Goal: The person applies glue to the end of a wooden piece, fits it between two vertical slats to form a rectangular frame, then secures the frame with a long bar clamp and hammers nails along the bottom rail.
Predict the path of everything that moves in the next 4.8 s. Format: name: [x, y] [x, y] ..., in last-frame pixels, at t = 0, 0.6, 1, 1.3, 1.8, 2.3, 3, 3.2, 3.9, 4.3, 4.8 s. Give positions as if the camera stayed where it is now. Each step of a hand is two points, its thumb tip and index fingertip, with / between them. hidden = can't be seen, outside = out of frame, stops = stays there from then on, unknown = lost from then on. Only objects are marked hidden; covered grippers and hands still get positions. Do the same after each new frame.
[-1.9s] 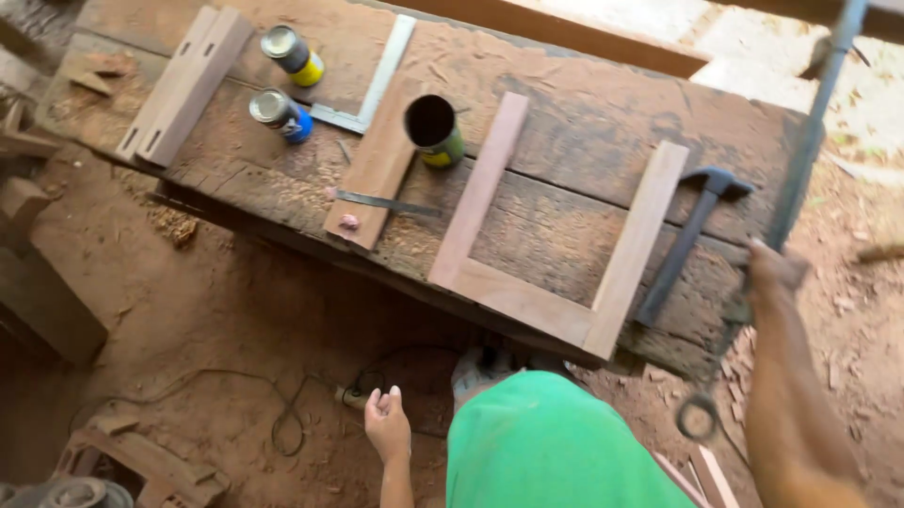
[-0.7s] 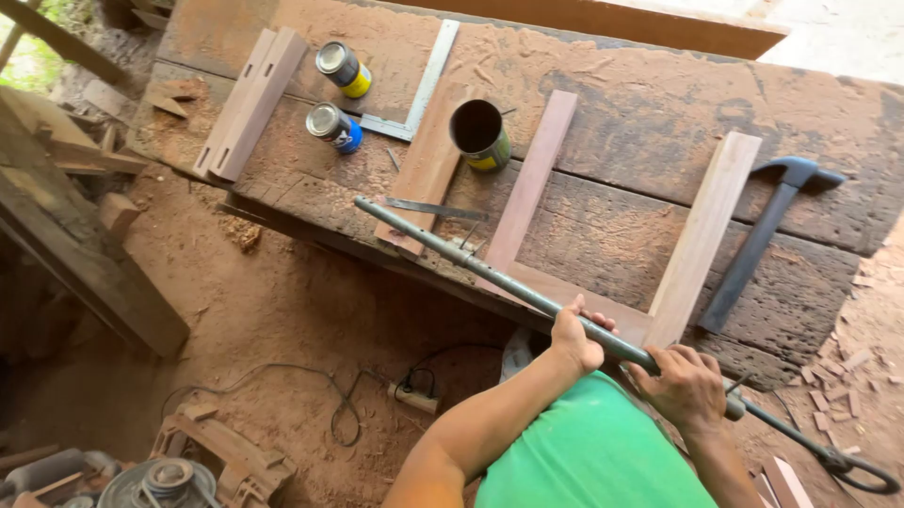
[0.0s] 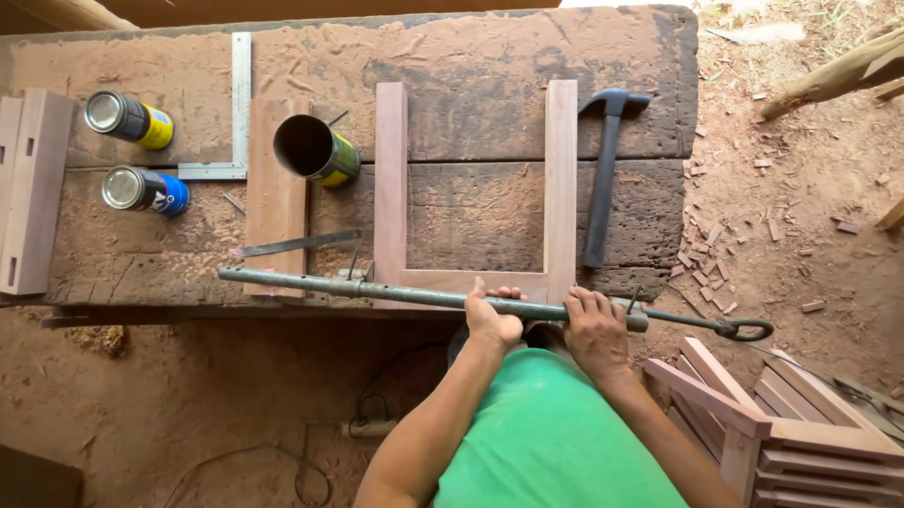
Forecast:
right hand: [567, 321]/[566, 300] [611, 342]/[615, 323] [686, 304]/[689, 317] [690, 306]/[690, 304] [697, 294]/[701, 302] [703, 294]/[698, 300] [701, 309]/[696, 305] [701, 299]/[700, 302] [696, 303]/[695, 303] [562, 318]/[566, 332] [659, 316]/[621, 321]

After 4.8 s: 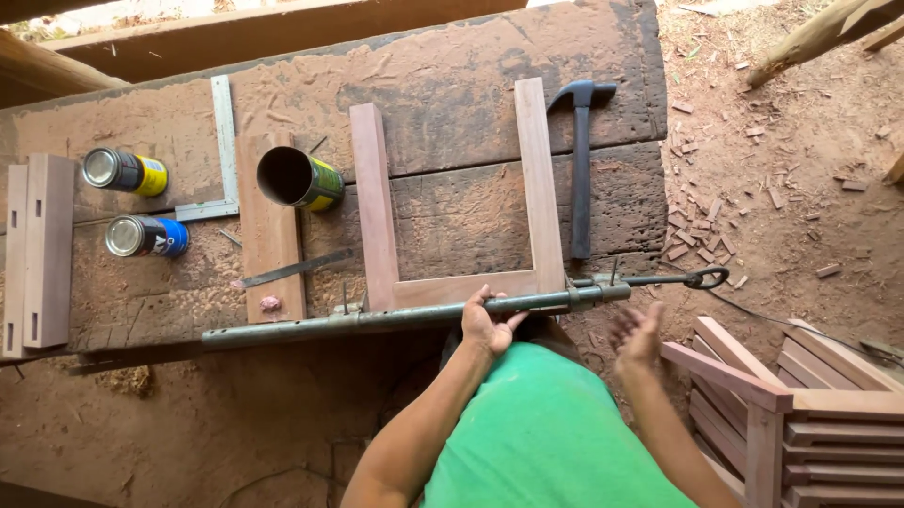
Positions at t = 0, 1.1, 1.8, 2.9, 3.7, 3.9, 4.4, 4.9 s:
long metal bar clamp: [483, 308] [494, 314] [491, 311] [499, 311] [501, 314] [504, 318] [497, 310] [495, 311]
left hand: [483, 283]/[489, 294] [480, 297]/[490, 300] [481, 296]/[486, 298] [479, 304]/[477, 311] [483, 306]/[483, 311] [486, 304]/[486, 311] [477, 300]/[478, 307] [478, 297]/[464, 312]
right hand: [660, 298]/[624, 308] [679, 292]/[674, 287] [676, 283]/[673, 281] [673, 285]/[676, 285] [673, 288]/[675, 287] [680, 288]/[683, 292] [666, 286]/[668, 283] [670, 285]/[675, 285]

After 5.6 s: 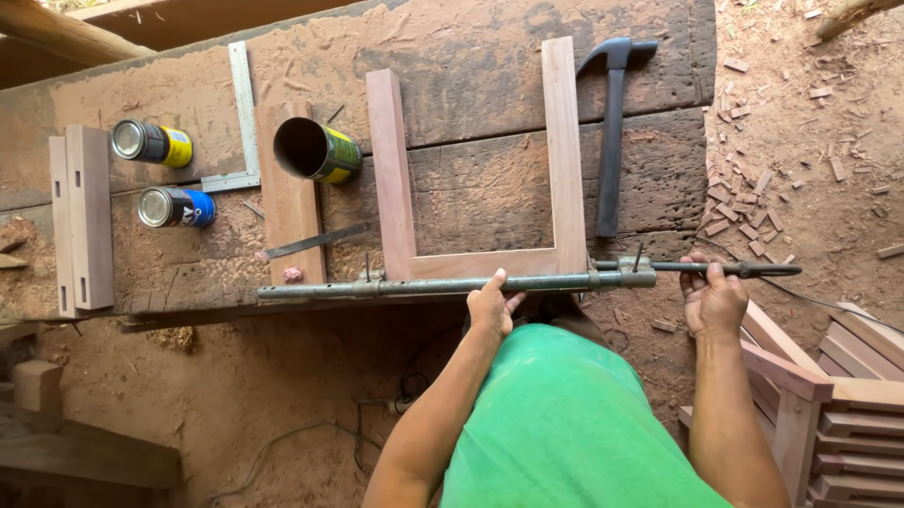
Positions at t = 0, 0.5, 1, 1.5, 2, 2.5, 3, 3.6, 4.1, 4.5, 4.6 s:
right hand: [715, 262]/[717, 255] [720, 263]/[724, 263] [723, 259]/[725, 259] [722, 262]/[722, 261] [710, 258]/[713, 251] [708, 254]/[717, 260] [707, 247]/[719, 258] [776, 252]/[778, 264] [795, 269]/[798, 242] [784, 244]/[782, 260] [773, 248]/[780, 269]

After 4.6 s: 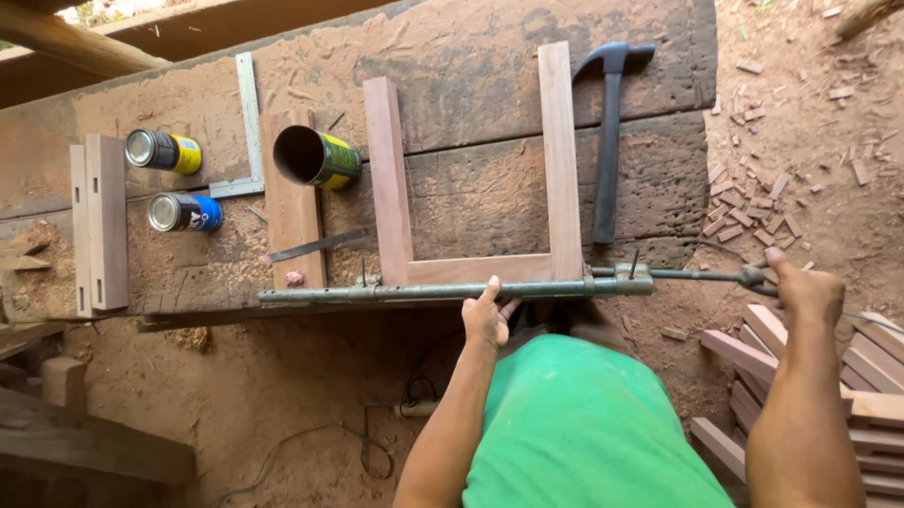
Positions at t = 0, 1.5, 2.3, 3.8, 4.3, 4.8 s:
black claw hammer: [609, 137] [609, 137] [609, 137] [690, 376] [542, 437] [670, 402]
left hand: [492, 283]/[487, 291] [532, 290]/[525, 279] [535, 289]/[528, 278] [510, 301]/[520, 241] [507, 278]/[514, 238] [532, 225]/[530, 218]
right hand: [779, 259]/[786, 280] [851, 270]/[823, 260] [811, 244]/[807, 255] [678, 359]/[677, 357] [582, 414]/[571, 409] [643, 390]/[681, 381]

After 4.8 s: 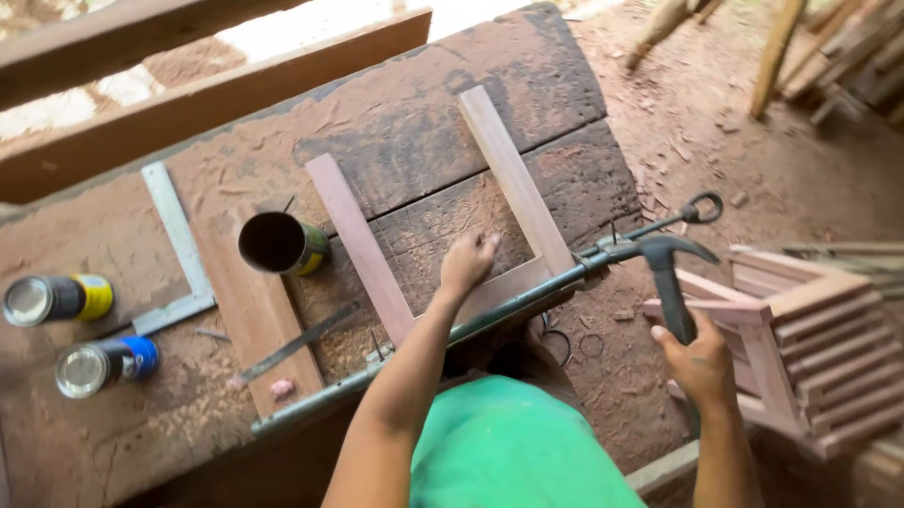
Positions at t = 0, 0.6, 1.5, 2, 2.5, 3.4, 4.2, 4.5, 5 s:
black claw hammer: [681, 325] [612, 198] [579, 191] [618, 207] [697, 410] [702, 443] [645, 216] [600, 177] [603, 176]
left hand: [498, 237]/[488, 236] [512, 123]/[446, 104] [503, 140]/[453, 114] [509, 140]/[461, 116] [534, 140]/[496, 118] [550, 266]/[527, 231] [524, 155]/[492, 85] [521, 170]/[499, 107] [521, 171]/[500, 107]
right hand: [649, 332]/[670, 312] [577, 216]/[556, 204] [548, 208]/[529, 211] [593, 227]/[589, 192] [681, 410]/[684, 406] [685, 444]/[685, 438] [604, 215]/[590, 185] [563, 183]/[538, 188] [566, 188]/[550, 189]

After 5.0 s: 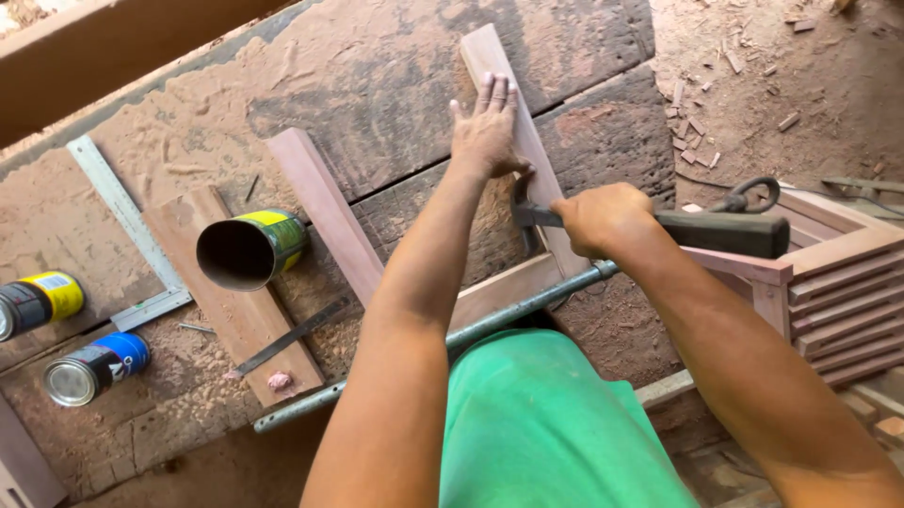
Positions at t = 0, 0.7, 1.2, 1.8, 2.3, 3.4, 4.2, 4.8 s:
black claw hammer: [636, 226] [681, 465] [663, 439] [639, 403] [561, 400] [480, 245] [511, 248] [412, 173]
left hand: [534, 172]/[511, 86] [548, 303]/[524, 258] [558, 270]/[533, 228] [420, 394]/[398, 398] [418, 366]/[397, 353] [422, 364]/[396, 342] [398, 410]/[394, 407] [388, 459]/[400, 457]
right hand: [588, 229]/[568, 220] [664, 466]/[665, 472] unknown

